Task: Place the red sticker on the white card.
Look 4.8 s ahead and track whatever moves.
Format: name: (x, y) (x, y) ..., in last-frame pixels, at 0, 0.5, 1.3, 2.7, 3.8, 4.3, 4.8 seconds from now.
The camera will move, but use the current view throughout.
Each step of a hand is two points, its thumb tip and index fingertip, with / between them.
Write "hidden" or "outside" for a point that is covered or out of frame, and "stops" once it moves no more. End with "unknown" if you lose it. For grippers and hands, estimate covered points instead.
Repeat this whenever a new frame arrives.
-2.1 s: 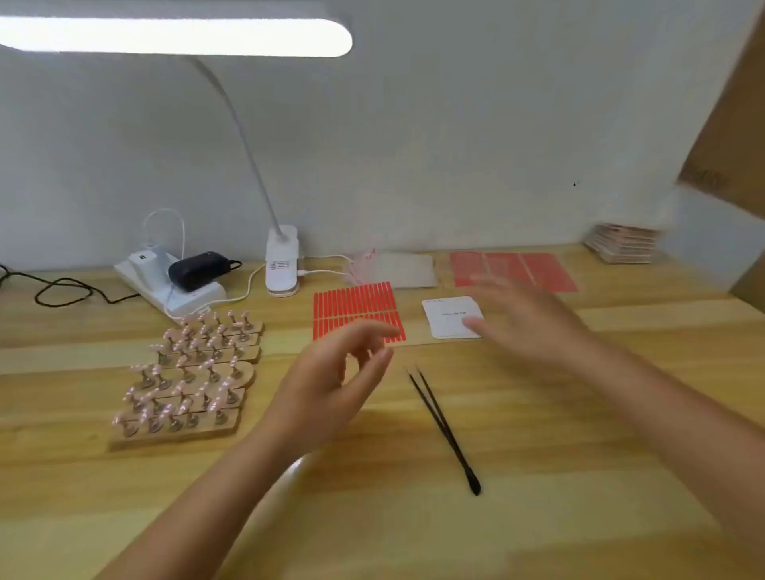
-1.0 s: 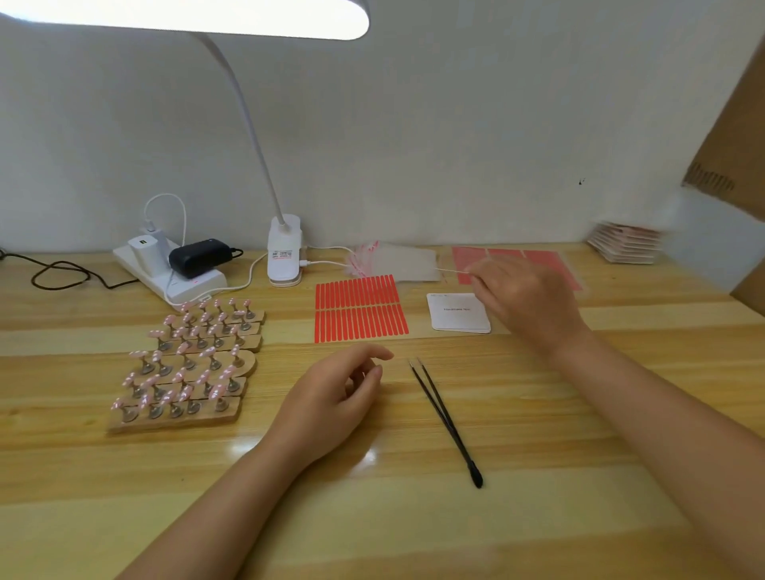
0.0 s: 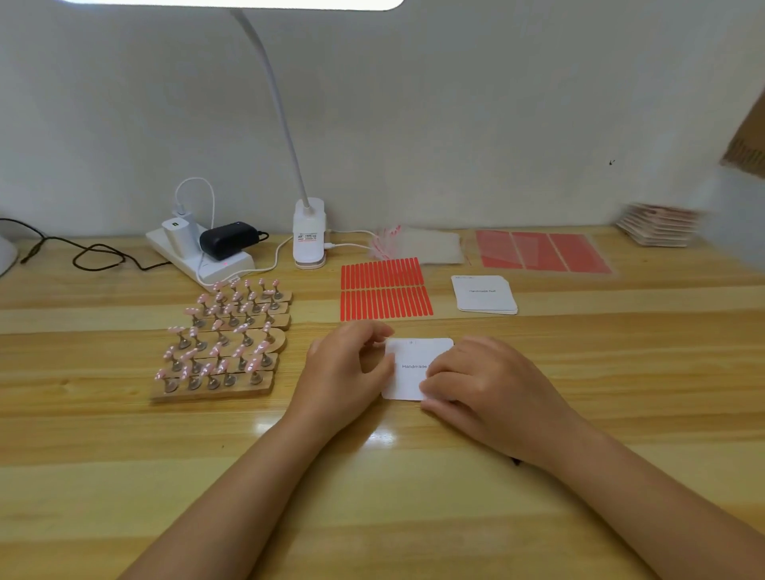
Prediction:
white Handmade Nail card: (416, 367) (424, 371) (418, 411) stops
black tweezers: (515, 460) (497, 396) (530, 288) (548, 331) (516, 314) (573, 299) (549, 321)
sheet of red sticker strips: (384, 288) (384, 288) (384, 288) (411, 289) (441, 362) (456, 318) (435, 294)
left hand: (389, 351)/(395, 329) (416, 376)/(420, 350) (369, 325)/(358, 294) (379, 304)/(376, 279) (390, 273)/(390, 247) (341, 260)/(391, 255) (396, 275)/(402, 259)
right hand: (425, 396)/(434, 392) (473, 370)/(480, 359) (526, 300)/(537, 278) (510, 296)/(514, 307) (463, 318)/(464, 313) (510, 282)/(532, 276) (487, 297)/(509, 298)

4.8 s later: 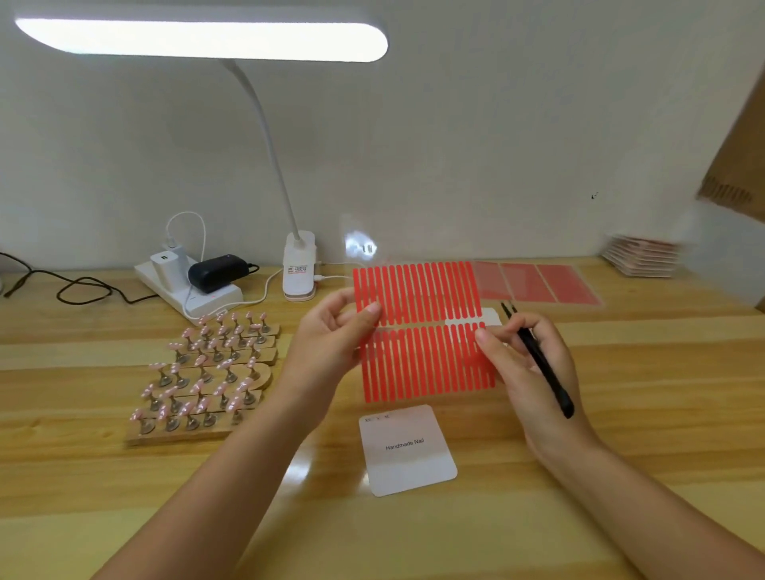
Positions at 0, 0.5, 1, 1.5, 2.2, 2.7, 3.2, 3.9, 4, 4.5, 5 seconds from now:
black tweezers: (537, 356) (465, 279) (445, 273) (512, 227) (477, 263) (478, 266) (475, 270) (462, 276) (461, 274) (467, 260) (490, 254)
sheet of red sticker strips: (423, 328) (429, 334) (424, 328) (425, 330) (425, 348) (423, 350) (421, 354) (410, 353) (409, 353) (400, 339) (413, 328)
red sticker strip: hidden hidden hidden hidden hidden hidden hidden (369, 305) (367, 303) (362, 294) (387, 264)
left hand: (382, 310)/(389, 293) (408, 301)/(389, 238) (392, 273)/(404, 258) (380, 273)/(396, 277) (388, 285)/(401, 292) (388, 285)/(400, 293) (382, 286)/(399, 298) (369, 285)/(380, 303) (365, 287)/(375, 302) (350, 289)/(366, 302) (357, 289)/(335, 263)
right hand: (474, 331)/(496, 332) (409, 285)/(415, 242) (395, 271)/(394, 246) (511, 179)/(438, 186) (422, 248)/(428, 247) (421, 250)/(428, 240) (418, 255)/(424, 253) (403, 268)/(409, 265) (403, 267)/(409, 264) (414, 248)/(421, 245) (444, 232)/(454, 228)

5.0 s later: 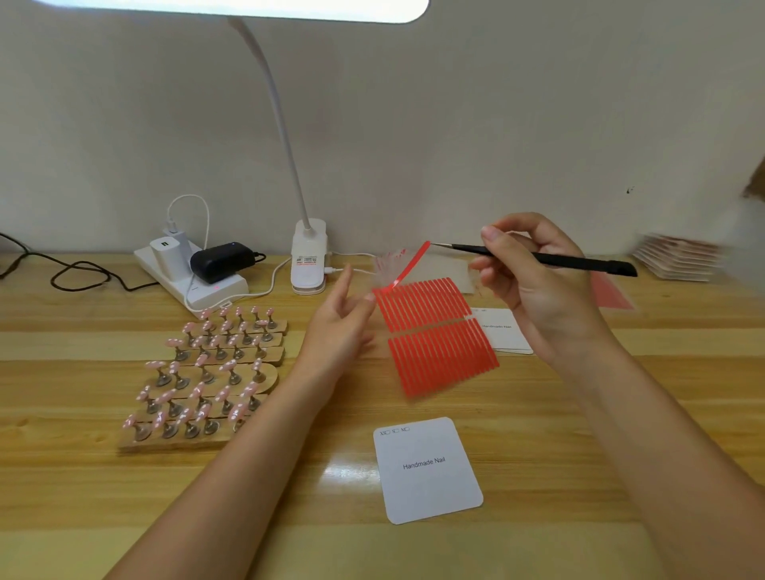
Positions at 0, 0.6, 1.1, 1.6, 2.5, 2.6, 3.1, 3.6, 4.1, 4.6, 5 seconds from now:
black tweezers: (533, 257) (562, 288) (574, 312) (593, 334) (538, 364) (541, 362) (532, 371) (508, 404) (493, 418) (488, 421) (482, 424)
sheet of red sticker strips: (434, 331) (423, 353) stops
red sticker strip: (412, 263) (441, 281) (450, 300) (440, 326) (442, 363) (444, 364) (441, 368) (421, 417) (415, 435) (416, 440) (415, 442)
left hand: (374, 287)/(350, 256) (381, 281)/(393, 290) (423, 310)/(431, 323) (407, 322)/(412, 340) (417, 359)/(420, 377) (416, 358)/(418, 378) (417, 362)/(419, 382) (398, 408)/(386, 438) (398, 429)/(380, 458) (397, 436)/(382, 459) (391, 440)/(380, 459)
right hand: (479, 229)/(492, 225) (513, 252)/(520, 253) (521, 275)/(532, 276) (549, 290)/(543, 293) (468, 357)/(497, 358) (471, 356)/(499, 356) (463, 361)/(496, 367) (446, 397)/(473, 401) (443, 420)/(458, 419) (440, 425)/(456, 424) (439, 428)/(451, 428)

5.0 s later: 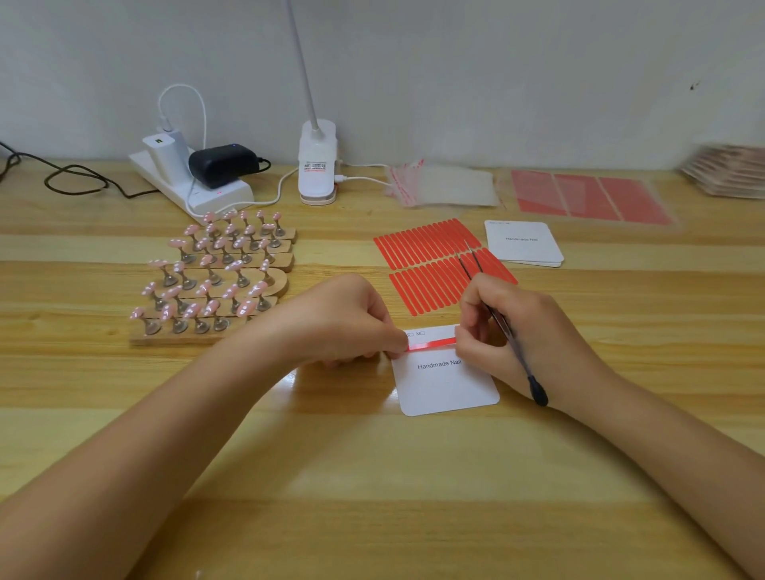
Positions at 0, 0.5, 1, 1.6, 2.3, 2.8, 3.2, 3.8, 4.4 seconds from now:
red sticker strip: (432, 344) (432, 345) (430, 346) (429, 344) (436, 345) (435, 346) (434, 346) (436, 347) (449, 342)
left hand: (406, 343)/(394, 360) (406, 343)/(390, 358) (406, 338)/(384, 358) (412, 372)/(422, 343) (417, 376)/(419, 357) (422, 365)/(410, 373) (420, 366)/(397, 377) (419, 369)/(401, 370) (425, 363)/(449, 351)
right hand: (456, 333)/(471, 329) (460, 336)/(468, 331) (458, 337)/(467, 333) (461, 336)/(466, 332) (470, 344)/(469, 341) (471, 347)/(468, 340) (470, 346)/(468, 338) (470, 347)/(473, 342) (451, 338)/(486, 319)

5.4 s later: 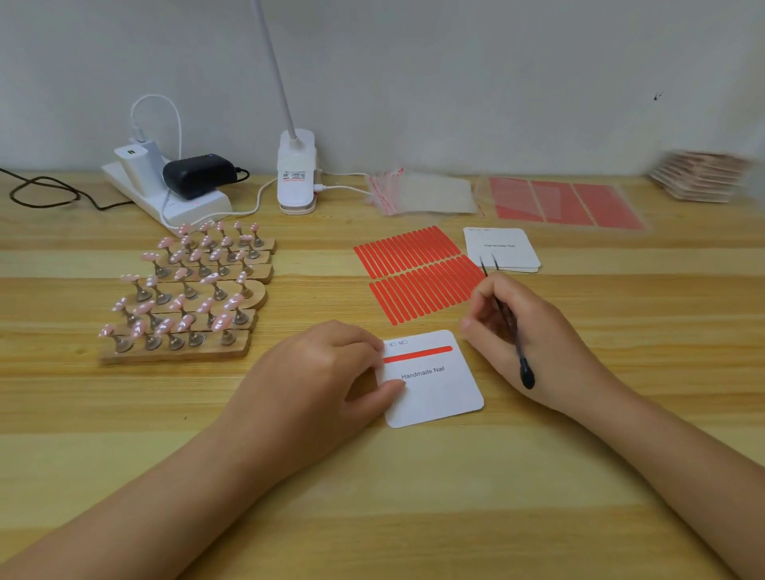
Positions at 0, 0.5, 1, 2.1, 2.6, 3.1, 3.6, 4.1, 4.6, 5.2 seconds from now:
white Handmade Nail card: (428, 377) (422, 383) (418, 381) (408, 347) (410, 353) (408, 348) (403, 338) (393, 318) (403, 335) (403, 338)
black tweezers: (510, 321) (487, 336) (482, 338) (490, 314) (485, 313) (482, 320) (501, 311) (492, 306) (489, 350) (475, 360)
red sticker strip: (418, 354) (424, 359) (420, 355) (407, 321) (405, 329) (411, 322) (396, 315) (383, 296) (393, 313) (401, 313)
left hand: (399, 381)/(372, 383) (384, 366)/(395, 323) (442, 402)/(432, 306) (385, 318)/(402, 267) (381, 328)/(399, 270) (391, 321)/(399, 259) (371, 324)/(382, 260) (382, 342)/(373, 254) (386, 342)/(398, 275) (384, 344)/(402, 282)
right hand: (454, 324)/(470, 321) (415, 379)/(448, 336) (409, 370)/(435, 334) (429, 311)/(456, 307) (426, 317)/(454, 316) (432, 311)/(455, 317) (453, 288)/(471, 307) (454, 274)/(432, 273) (410, 320)/(403, 303) (401, 340)/(407, 339)

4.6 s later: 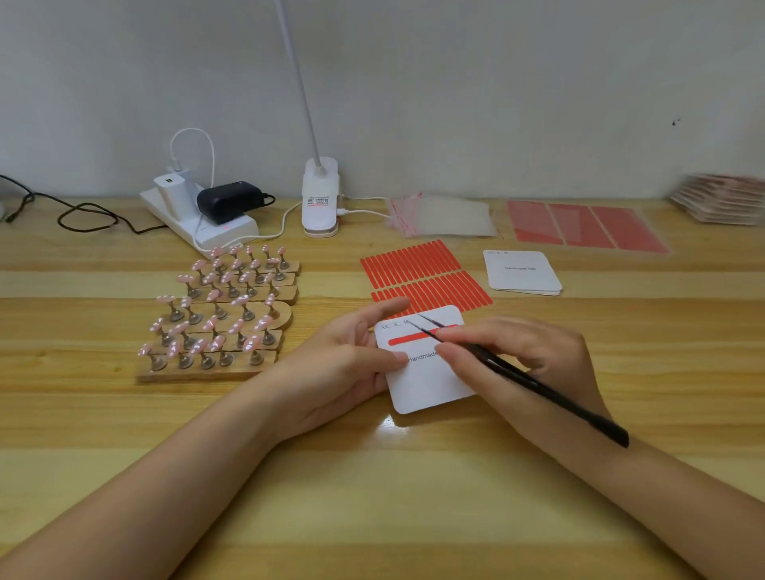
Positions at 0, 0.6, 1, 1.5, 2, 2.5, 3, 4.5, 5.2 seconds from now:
black tweezers: (516, 375) (502, 385) (499, 392) (499, 397) (495, 404) (510, 387) (495, 406) stops
right hand: (436, 344)/(430, 328) (427, 363)/(433, 363) (424, 366)/(433, 368) (426, 368)/(440, 372) (427, 363)/(443, 370) (441, 348)/(458, 354) (425, 364)/(444, 372) (427, 361)/(450, 367) (426, 361)/(441, 369)

